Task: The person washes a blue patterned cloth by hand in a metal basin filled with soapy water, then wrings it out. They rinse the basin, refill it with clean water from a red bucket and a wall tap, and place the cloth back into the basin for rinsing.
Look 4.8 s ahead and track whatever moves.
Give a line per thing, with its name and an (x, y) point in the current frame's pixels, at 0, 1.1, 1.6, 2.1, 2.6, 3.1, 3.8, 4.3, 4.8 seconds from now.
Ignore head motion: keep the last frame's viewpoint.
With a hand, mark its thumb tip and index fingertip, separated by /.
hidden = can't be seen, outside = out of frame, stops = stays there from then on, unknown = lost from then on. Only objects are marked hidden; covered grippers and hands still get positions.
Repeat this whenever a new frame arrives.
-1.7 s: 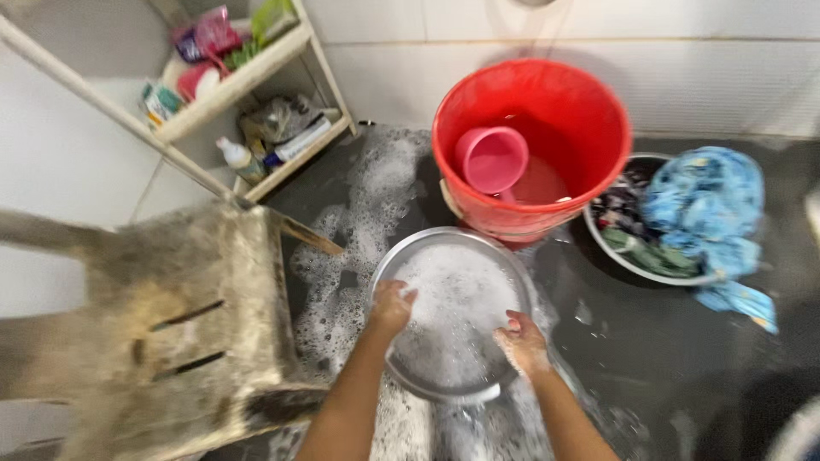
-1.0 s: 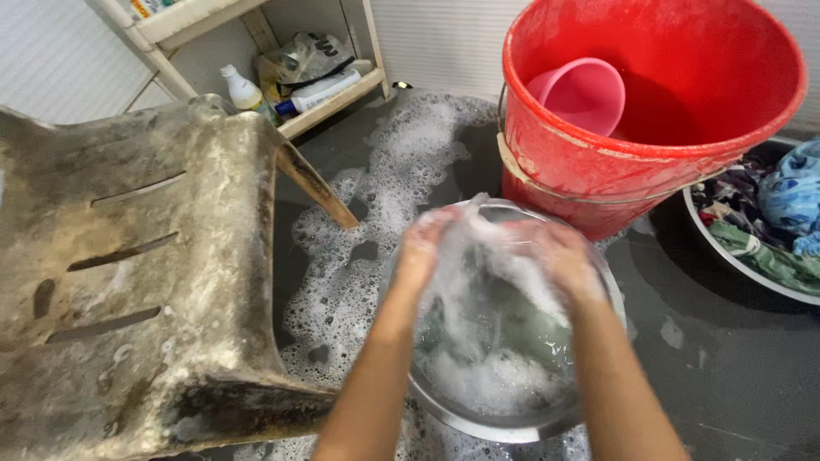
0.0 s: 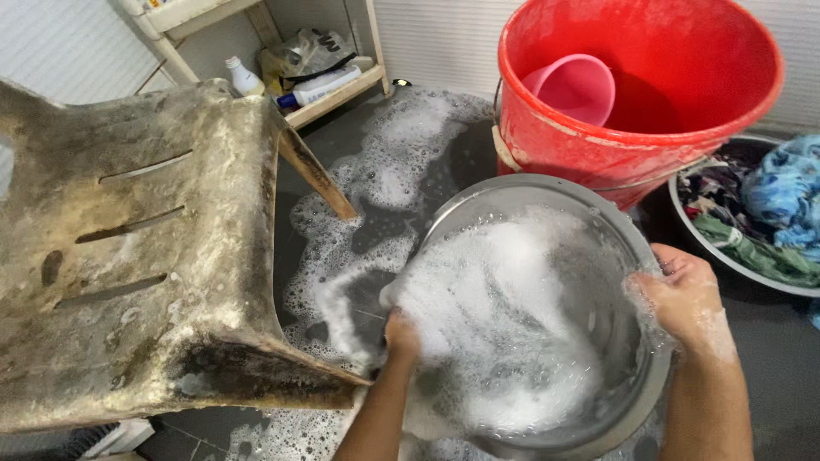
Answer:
steel wash basin: (532, 320) outside outside outside outside outside outside outside hidden
left hand: (416, 311)/(415, 309) (617, 289)/(607, 279) outside outside outside outside outside outside outside
right hand: (630, 279)/(622, 264) outside outside unknown

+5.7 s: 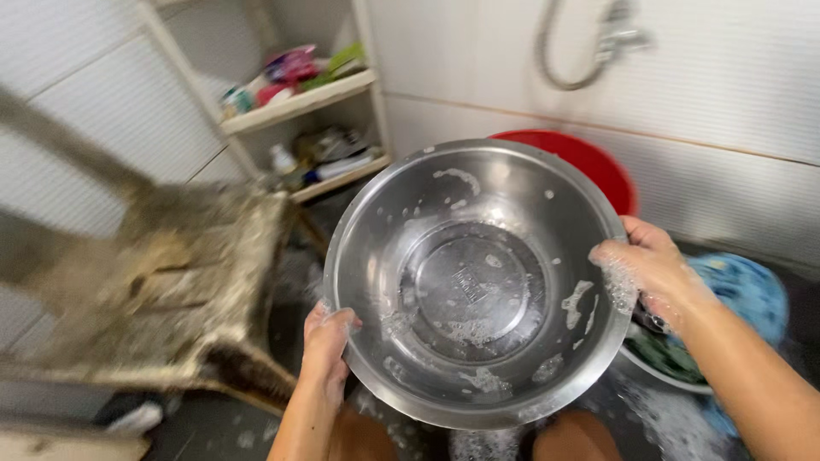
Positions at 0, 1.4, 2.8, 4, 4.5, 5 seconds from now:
steel wash basin: (477, 282) (408, 320) (429, 361) (441, 369) (440, 340) (385, 264)
pink plastic dipper: hidden (486, 202) (411, 132) (329, 268) (532, 177) (509, 232)
left hand: (352, 314)/(351, 297) (311, 382)/(308, 373) (423, 298)/(416, 290) (365, 373)/(354, 374) (387, 319)/(383, 320) (387, 299)/(392, 288)
right hand: (593, 247)/(588, 232) (486, 230)/(482, 239) (416, 215)/(420, 209) (374, 314)/(375, 303) (539, 211)/(549, 210) (528, 244)/(529, 251)

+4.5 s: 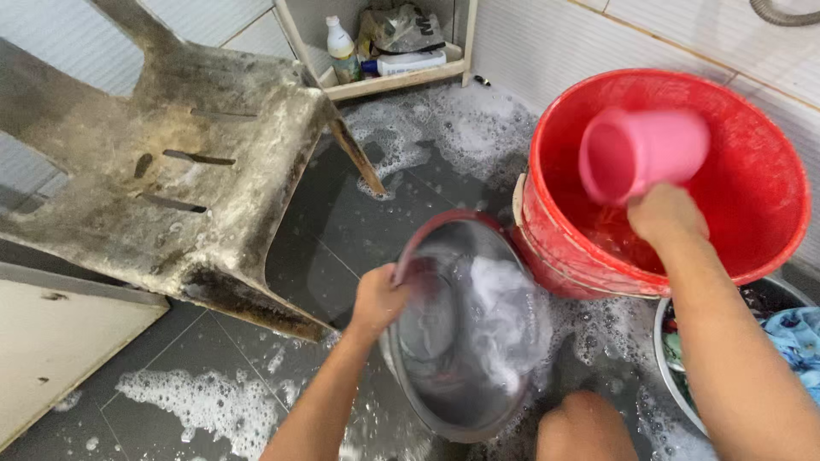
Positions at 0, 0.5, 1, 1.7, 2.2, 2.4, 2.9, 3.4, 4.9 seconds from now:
steel wash basin: (461, 327) (420, 239) (419, 283) (443, 318) (443, 318) (443, 318) (443, 318) (443, 318) (436, 306)
pink plastic dipper: (643, 154) (577, 212) (645, 119) (514, 63) (355, 79) (366, 110) (512, 246) (679, 178) (591, 67)
left hand: (406, 285)/(401, 284) (413, 279)/(422, 267) (350, 278)/(354, 265) (449, 277)/(434, 269) (435, 239)/(448, 226) (449, 248)/(450, 234) (485, 287)/(488, 282) (508, 312)/(495, 312) (380, 303)/(375, 298)
right hand: (634, 201)/(646, 202) (596, 232)/(593, 239) (627, 181)/(639, 190) (488, 191)/(498, 187) (400, 182)/(417, 169) (389, 205)/(403, 173) (545, 322)/(559, 301) (667, 272)/(699, 254) (565, 166)/(549, 193)

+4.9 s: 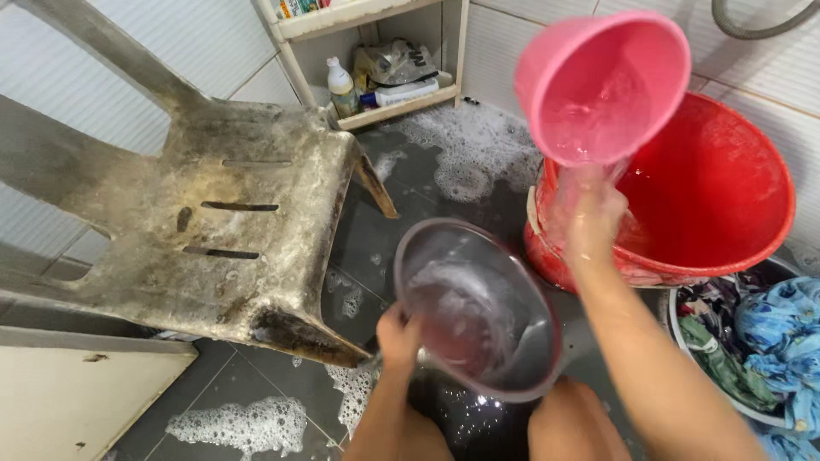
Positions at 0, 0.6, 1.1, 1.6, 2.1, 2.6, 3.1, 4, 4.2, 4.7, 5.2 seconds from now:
steel wash basin: (477, 310) (475, 247) (458, 250) (458, 283) (445, 291) (459, 283) stops
pink plastic dipper: (602, 87) (458, 69) (651, 143) (687, 188) (653, 222) (583, 207) (662, 125) (678, 173) (629, 204) (591, 202) (591, 202)
red plastic bucket: (660, 195) (660, 195) (660, 195) (660, 195) (660, 195) (660, 195) (660, 195) (660, 195) (660, 195) (660, 195) (677, 189)
left hand: (418, 313)/(411, 310) (461, 258)/(461, 253) (471, 252)/(478, 246) (381, 287)/(378, 276) (395, 335)/(378, 340) (426, 290)/(410, 279) (506, 223)/(505, 230) (429, 269)/(400, 259) (402, 310)/(368, 309) (403, 308)/(368, 316) (406, 332)/(374, 329)
right hand: (588, 172)/(574, 197) (440, 168)/(442, 182) (618, 237)/(624, 230) (680, 226)/(692, 229) (662, 238)/(659, 234) (597, 230)/(607, 237) (667, 196)/(669, 207) (665, 219)/(677, 223) (631, 232)/(635, 235) (616, 239)/(627, 220) (624, 260)/(620, 250)

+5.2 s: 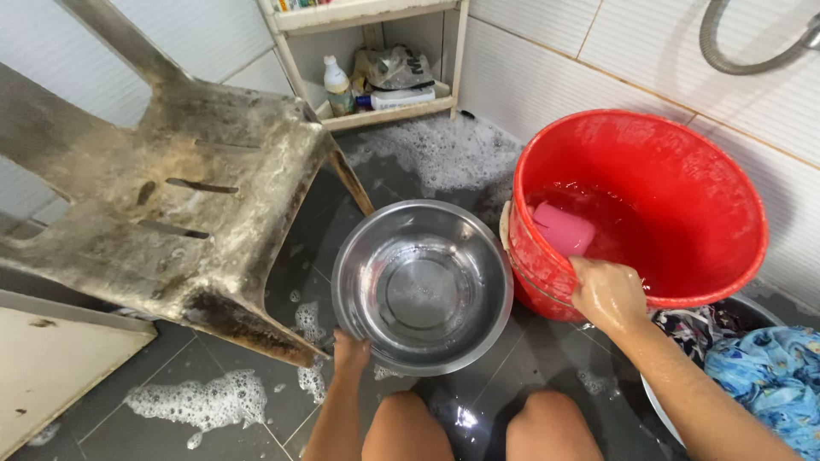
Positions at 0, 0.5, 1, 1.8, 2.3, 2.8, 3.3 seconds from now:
steel wash basin: (422, 287) (427, 305) (446, 312) (430, 277) (430, 277) (430, 277) (447, 310)
red plastic bucket: (634, 215) (601, 185) (555, 141) (539, 136) (519, 117) (464, 56) (474, 73)
left hand: (369, 334)/(338, 328) (369, 354)/(328, 328) (378, 351)/(339, 312) (432, 154)/(428, 140) (458, 184)/(440, 167) (450, 133)/(441, 117) (469, 138)/(447, 107)
right hand: (580, 283)/(578, 272) (511, 228)/(521, 218) (510, 207)/(510, 198) (571, 207)/(634, 185) (597, 147)/(610, 106) (482, 138)/(520, 107) (506, 303)/(513, 292)

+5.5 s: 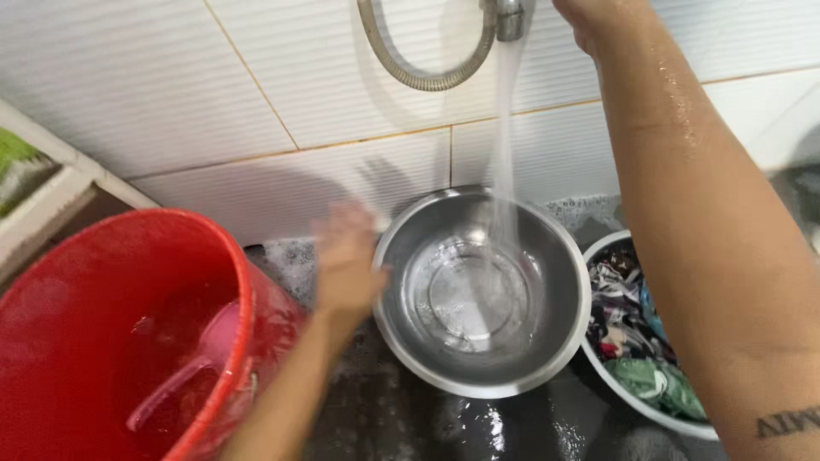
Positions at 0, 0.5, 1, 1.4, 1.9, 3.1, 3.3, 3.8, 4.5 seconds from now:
dark patterned cloth: (618, 305) (618, 305) (618, 305) (618, 305) (620, 264) (505, 301) (502, 295) (497, 277) (524, 284)
left hand: (389, 266)/(370, 206) (515, 264)/(492, 252) (522, 332)/(513, 330) (499, 310)/(499, 309) (488, 272)/(486, 266) (483, 321)/(476, 297) (502, 336)/(498, 298) (501, 272)/(494, 264) (502, 224)/(513, 223)

